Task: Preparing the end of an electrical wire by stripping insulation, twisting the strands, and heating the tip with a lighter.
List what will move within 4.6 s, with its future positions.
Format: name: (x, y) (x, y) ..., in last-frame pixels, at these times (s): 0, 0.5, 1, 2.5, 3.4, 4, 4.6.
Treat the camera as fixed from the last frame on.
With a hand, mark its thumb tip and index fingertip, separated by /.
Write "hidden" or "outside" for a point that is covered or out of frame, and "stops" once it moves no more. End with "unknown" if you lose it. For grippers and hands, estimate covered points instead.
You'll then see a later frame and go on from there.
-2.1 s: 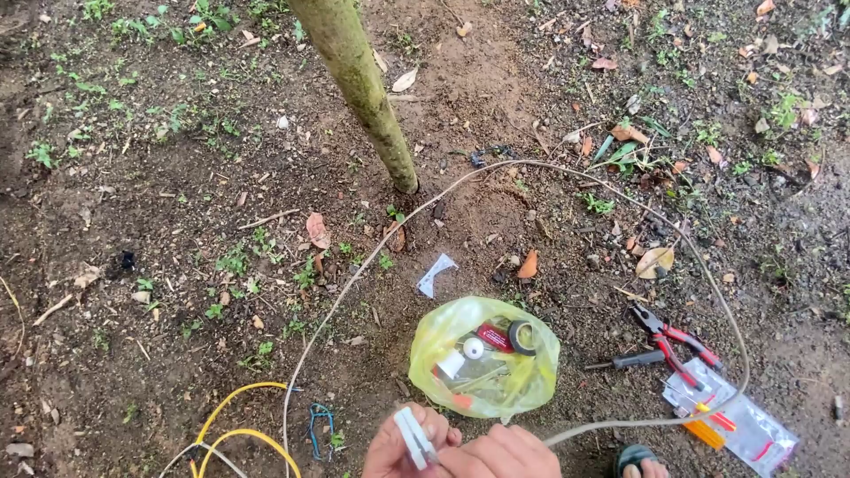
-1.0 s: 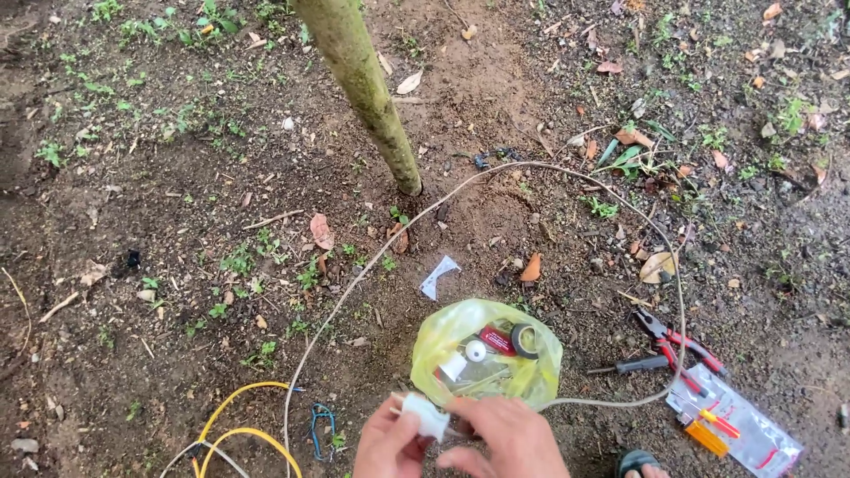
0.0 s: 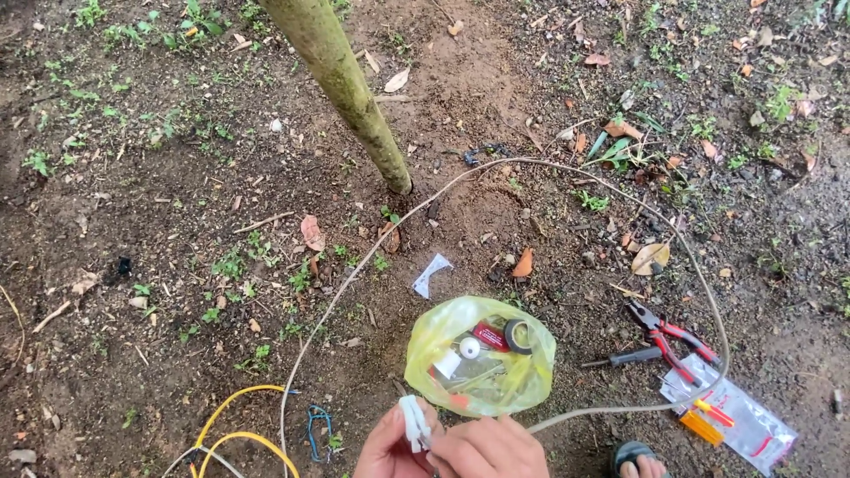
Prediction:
white two-pin plug: (414, 424) (414, 425) (428, 464) (490, 384) (485, 390) (496, 380) (488, 381)
white plug cover: (418, 421) (417, 421) (426, 458) (484, 384) (476, 368) stops
long grey electrical cable: (514, 159) (512, 161) (508, 163) (458, 184) stops
left hand: (401, 415)/(422, 404) (403, 418)/(421, 406) (423, 458)/(428, 448) (465, 381)/(482, 370) (462, 392)/(479, 381) (491, 399)/(478, 369) (483, 396)/(475, 370)
right hand: (427, 453)/(438, 450) (430, 452)/(439, 448) (449, 451)/(446, 448) (507, 391)/(500, 368) (506, 395)/(500, 378) (517, 389)/(506, 385) (526, 389)/(514, 385)

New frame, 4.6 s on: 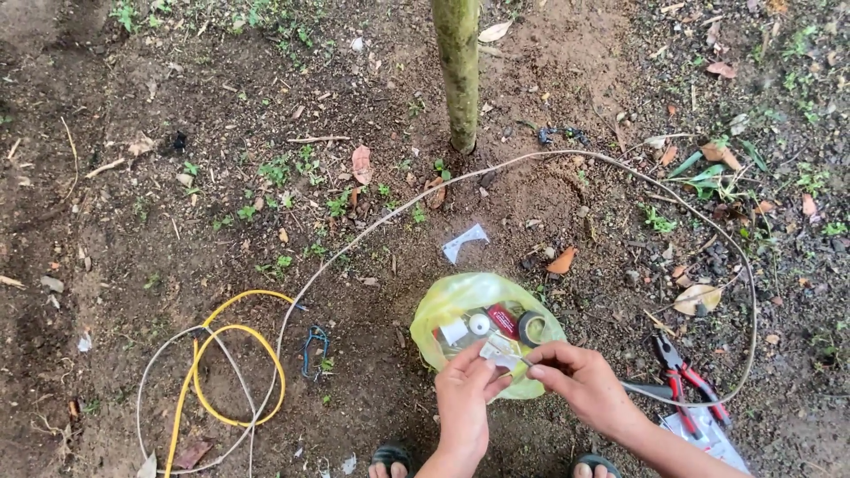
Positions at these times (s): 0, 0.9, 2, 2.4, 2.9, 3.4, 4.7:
white two-pin plug: (501, 356) (509, 354) (505, 357) (507, 363) (503, 368) (501, 380) (512, 388)
left hand: (492, 368)/(491, 341) (502, 369)/(500, 346) (508, 376)/(496, 349) (509, 380)/(498, 357) (511, 381)/(495, 354) (514, 387)/(510, 362) (529, 400)/(527, 382)
right hand: (535, 376)/(525, 368) (532, 381)/(529, 376) (528, 382)/(529, 359) (529, 386)/(523, 364) (525, 387)/(519, 367) (522, 396)/(514, 377) (519, 387)/(518, 382)

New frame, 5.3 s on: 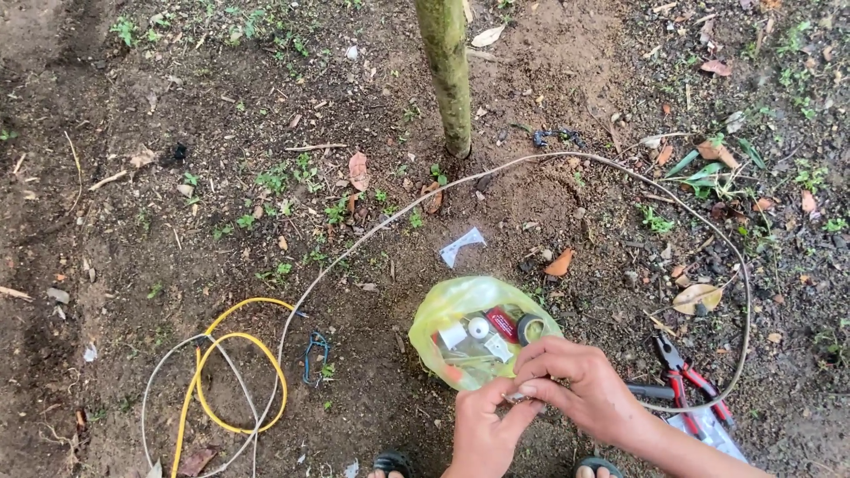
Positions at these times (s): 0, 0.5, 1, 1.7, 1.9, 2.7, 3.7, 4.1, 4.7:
white two-pin plug: (515, 396) hidden hidden hidden hidden (494, 363) (513, 395) (509, 385) (504, 373)
left hand: (534, 410)/(537, 397) (531, 416)/(538, 399) (532, 414)/(530, 404) (531, 418)/(534, 410) (537, 415)/(538, 399) (496, 374)/(499, 357) (527, 406)/(529, 384) (528, 405)/(525, 398) (509, 384)/(515, 376)
right hand: (522, 392)/(520, 391) (515, 403)/(506, 400) (515, 403)/(516, 398) (514, 403)/(521, 402) (520, 400)/(516, 382) (506, 388)/(493, 376) (510, 409)/(496, 389) (513, 397)/(519, 390) (539, 372)/(524, 364)

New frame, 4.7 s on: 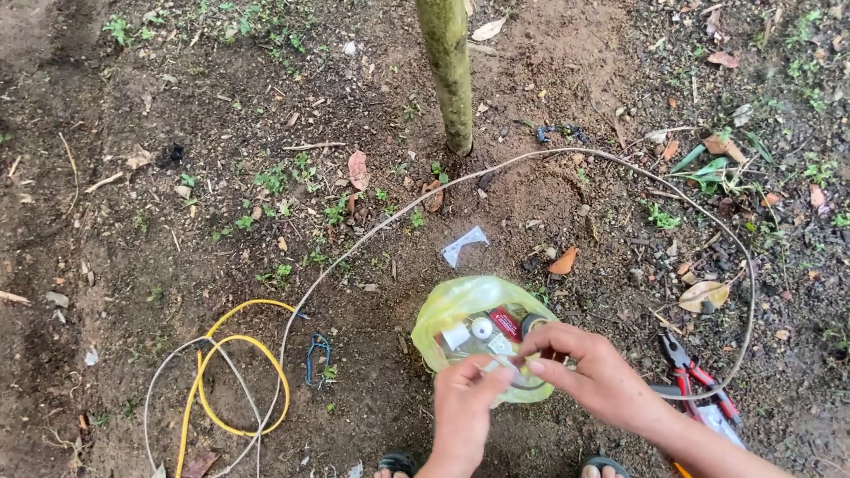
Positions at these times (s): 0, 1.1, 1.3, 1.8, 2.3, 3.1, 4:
white two-pin plug: (502, 369) (490, 376) (488, 378) (493, 388) (497, 388) (493, 381) (488, 389)
left hand: (507, 380)/(513, 372) (486, 381)/(488, 366) (488, 384)/(488, 368) (498, 399)/(498, 380) (506, 398)/(504, 379) (493, 388)/(495, 368) (498, 398)/(494, 373)
right hand: (537, 368)/(522, 360) (514, 396)/(503, 402) (512, 398)/(501, 403) (513, 405)/(503, 403) (516, 403)/(516, 409) (520, 403)/(526, 412) (504, 405)/(497, 407)

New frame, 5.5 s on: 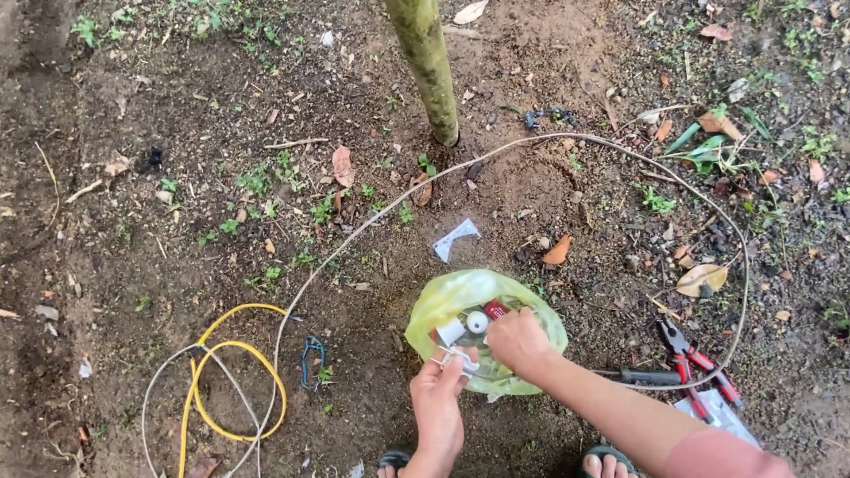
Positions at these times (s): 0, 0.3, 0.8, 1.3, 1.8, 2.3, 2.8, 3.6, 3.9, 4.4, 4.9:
white two-pin plug: (460, 357) (471, 359) (478, 363) (499, 377) (503, 383) (510, 405) (521, 424) (507, 471) outside outside outside
white plug cover: hidden (497, 314) (512, 349) (509, 399) (507, 390) (513, 412) (524, 434) outside outside hidden hidden
long grey electrical cable: (525, 139) (530, 142) (530, 146) (531, 153) (534, 152) (533, 153) (535, 155) (538, 154) stops
yellow plastic bag of supplies: (483, 331) (491, 323) (501, 329) stops
left hand: (460, 360)/(464, 350) (469, 360)/(475, 348) (472, 362)/(478, 349) (496, 378)/(504, 363) (510, 392)/(515, 367) (532, 423)/(523, 382) (539, 442)/(528, 407) (509, 474)/(510, 451) (495, 472)/(495, 472) (472, 472)/outside (474, 473)/outside
right hand: (501, 332)/(513, 336) (509, 337)/(520, 311) (526, 352)/(511, 345) (522, 407)/(509, 389) (526, 407)/(517, 381) (524, 419)/(524, 397) (540, 430)/(536, 417) (509, 471)/(514, 439) outside/(511, 454) outside outside

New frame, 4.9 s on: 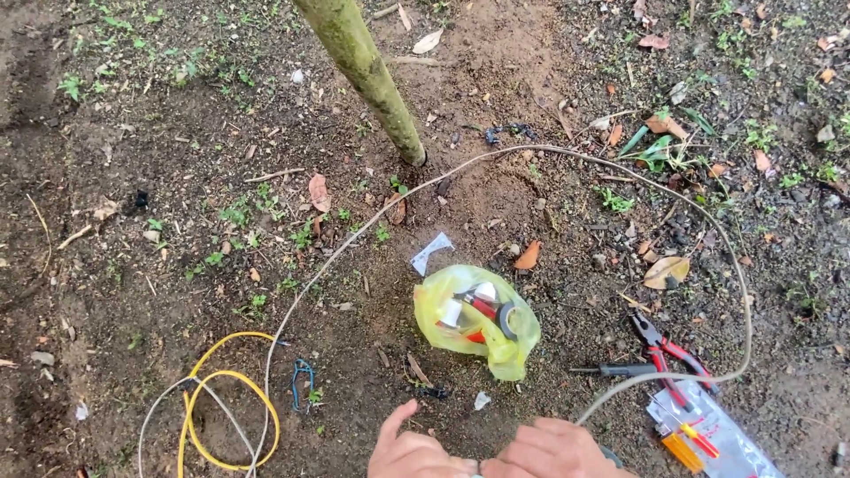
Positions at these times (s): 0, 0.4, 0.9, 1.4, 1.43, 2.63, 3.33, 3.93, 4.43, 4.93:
left hand: (464, 459)/(469, 471) (466, 456)/(474, 470) (454, 466)/(460, 465) (447, 466)/(458, 452) (448, 467)/(451, 446) (467, 462)/(469, 457) (476, 452)/(477, 470) (462, 466)/(470, 476) (469, 463)/(476, 472) (461, 466)/(471, 475)
right hand: (494, 465)/(492, 464) (491, 457)/(524, 470) (499, 464)/(485, 455) (500, 461)/(508, 476) (500, 461)/(508, 476) (513, 472)/(516, 473) (512, 464)/(524, 475) (512, 476)/outside (507, 477)/outside (507, 463)/(500, 461)

